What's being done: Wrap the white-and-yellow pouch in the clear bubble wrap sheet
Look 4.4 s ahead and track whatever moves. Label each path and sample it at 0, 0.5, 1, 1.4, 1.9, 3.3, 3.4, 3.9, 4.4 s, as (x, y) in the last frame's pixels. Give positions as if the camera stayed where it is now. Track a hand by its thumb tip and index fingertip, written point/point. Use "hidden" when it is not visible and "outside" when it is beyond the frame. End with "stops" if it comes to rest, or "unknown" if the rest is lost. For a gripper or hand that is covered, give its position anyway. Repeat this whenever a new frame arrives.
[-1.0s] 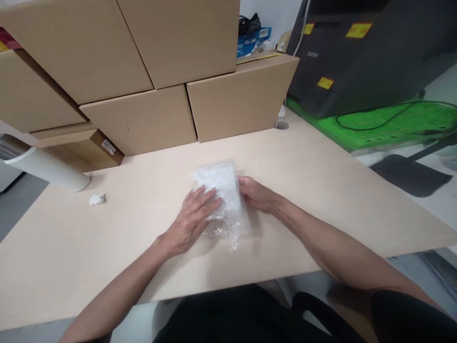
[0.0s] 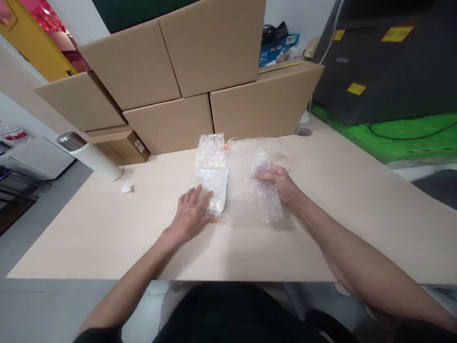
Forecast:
white-and-yellow pouch: (211, 191) (178, 185) (174, 205) (179, 208) (180, 221) (215, 200) (213, 198) (216, 200) (257, 182)
clear bubble wrap sheet: (239, 181) (228, 186) (228, 191) (229, 191) (228, 195) (235, 190) (237, 190) (241, 187) (259, 182)
left hand: (210, 215)/(211, 194) (165, 206)/(165, 207) (151, 219)/(150, 218) (165, 221)/(159, 227) (169, 239)/(161, 252) (233, 214)/(229, 207) (231, 216)/(230, 210) (207, 200)/(203, 188) (275, 202)/(273, 185)
right hand: (257, 177)/(257, 174) (266, 173)/(266, 168) (266, 180)/(268, 177) (272, 178)/(270, 171) (273, 178)/(272, 174) (236, 198)/(233, 192) (230, 200)/(225, 196) (223, 197)/(220, 203) (278, 188)/(276, 179)

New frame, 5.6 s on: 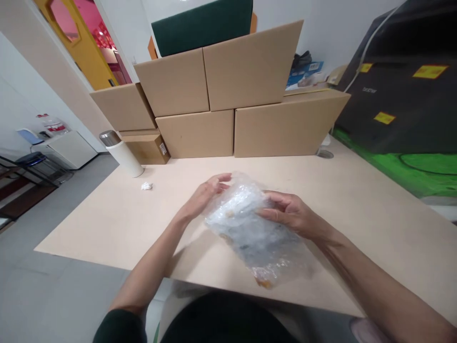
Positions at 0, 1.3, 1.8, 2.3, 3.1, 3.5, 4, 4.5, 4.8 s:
white-and-yellow pouch: (250, 226) (244, 236) (247, 208) (244, 202) (244, 202) (243, 202) (242, 202) (241, 207) (241, 207)
clear bubble wrap sheet: (253, 231) (244, 241) (251, 219) (244, 211) stops
right hand: (258, 209)/(252, 209) (259, 196)/(258, 197) (261, 182)/(264, 187) (251, 186)/(262, 181) (252, 221)/(259, 179) (256, 225)/(259, 181) (254, 225)/(252, 182) (257, 236)/(251, 191) (259, 235)/(252, 190)

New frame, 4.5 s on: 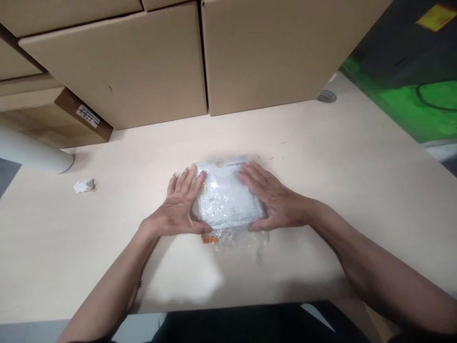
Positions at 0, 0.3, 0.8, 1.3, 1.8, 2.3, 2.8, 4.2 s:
white-and-yellow pouch: (226, 197) (226, 198) (232, 195) (231, 197) (232, 196) (231, 198) (227, 214) (204, 228)
clear bubble wrap sheet: (228, 203) (229, 203) (234, 204) (233, 203) (235, 205) (233, 207) (230, 217) (241, 219)
left hand: (210, 232)/(205, 172) (211, 234)/(204, 173) (225, 228)/(204, 170) (220, 231)/(212, 176) (191, 190)/(184, 175) (191, 198)/(183, 185) (179, 199)/(187, 208) (175, 234)/(161, 189)
right hand: (249, 229)/(238, 173) (252, 230)/(239, 173) (251, 230)/(238, 174) (252, 230)/(236, 174) (264, 180)/(253, 170) (261, 196)/(262, 195) (272, 227)/(274, 221) (270, 197)/(257, 169)

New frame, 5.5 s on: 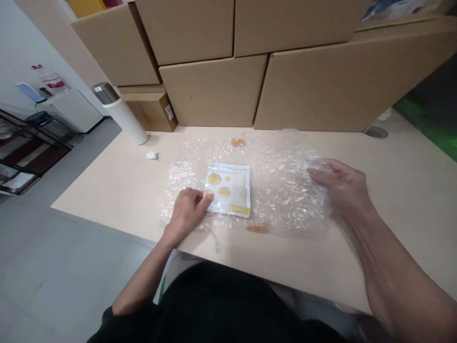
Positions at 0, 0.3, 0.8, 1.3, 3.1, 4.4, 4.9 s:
white-and-yellow pouch: (228, 189) (208, 191) (191, 193) (187, 194) (263, 182) (285, 256) (234, 202)
clear bubble wrap sheet: (248, 184) (251, 183) (248, 184) (245, 183) (278, 173) (289, 260) (239, 210)
left hand: (210, 196)/(206, 204) (188, 193)/(185, 204) (172, 201)/(169, 212) (171, 201)/(167, 202) (252, 178)/(253, 165) (243, 221)/(264, 196) unknown
right hand: (306, 170)/(312, 163) (302, 173)/(310, 166) (309, 170)/(315, 162) (191, 209)/(193, 200) (266, 173)/(253, 177) (285, 237)/(270, 233) (265, 183)/(261, 176)

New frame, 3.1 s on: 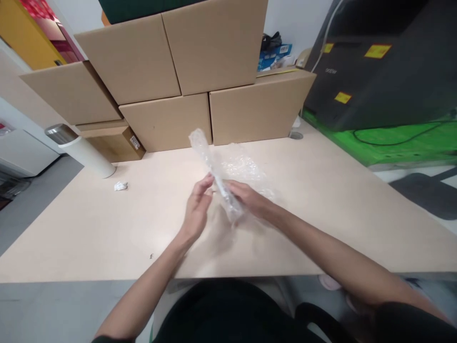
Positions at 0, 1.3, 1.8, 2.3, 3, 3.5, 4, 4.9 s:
white-and-yellow pouch: (223, 191) (242, 247) (195, 212) (221, 215) (215, 195) stops
clear bubble wrap sheet: (232, 181) (246, 249) (200, 218) (224, 221) (219, 204) (221, 200) stops
left hand: (212, 190)/(212, 179) (207, 227)/(221, 202) unknown
right hand: (223, 183)/(216, 189) (237, 230)/(230, 232) (213, 190)/(212, 186) (229, 186)/(227, 177) (222, 175)/(229, 179) (223, 178)/(223, 168) (220, 218)/(215, 180) (229, 220)/(221, 178)

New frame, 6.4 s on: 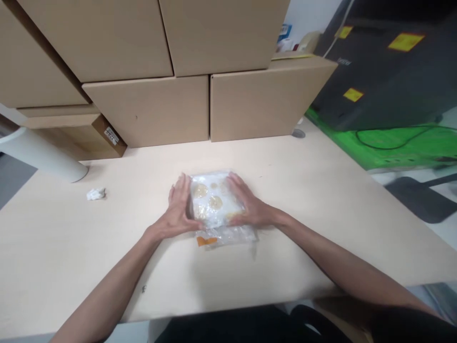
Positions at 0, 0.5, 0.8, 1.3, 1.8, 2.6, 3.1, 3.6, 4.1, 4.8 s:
white-and-yellow pouch: (215, 199) (217, 204) (209, 215) (218, 226) (200, 218) (189, 220) (191, 217) (162, 225) (147, 226) (138, 232)
clear bubble wrap sheet: (219, 208) (218, 211) (211, 219) (218, 224) (226, 220) (227, 210) (212, 209) (215, 207) (214, 206) (210, 202)
left hand: (207, 225)/(193, 177) (197, 203)/(189, 198) (182, 192)/(190, 197) (199, 204)/(182, 175) (194, 246)/(195, 207) (158, 249)/(162, 235) (155, 241)/(155, 241) (137, 238)/(134, 251) (118, 242)/(117, 253) (115, 244)/(112, 249)
right hand: (227, 222)/(226, 177) (234, 194)/(237, 190) (234, 210)/(231, 199) (223, 207)/(224, 205) (232, 201)/(230, 197) (248, 188)/(247, 184) (249, 187)/(249, 182) (250, 188)/(251, 184) (251, 188)/(253, 183) (143, 246)/(146, 243)

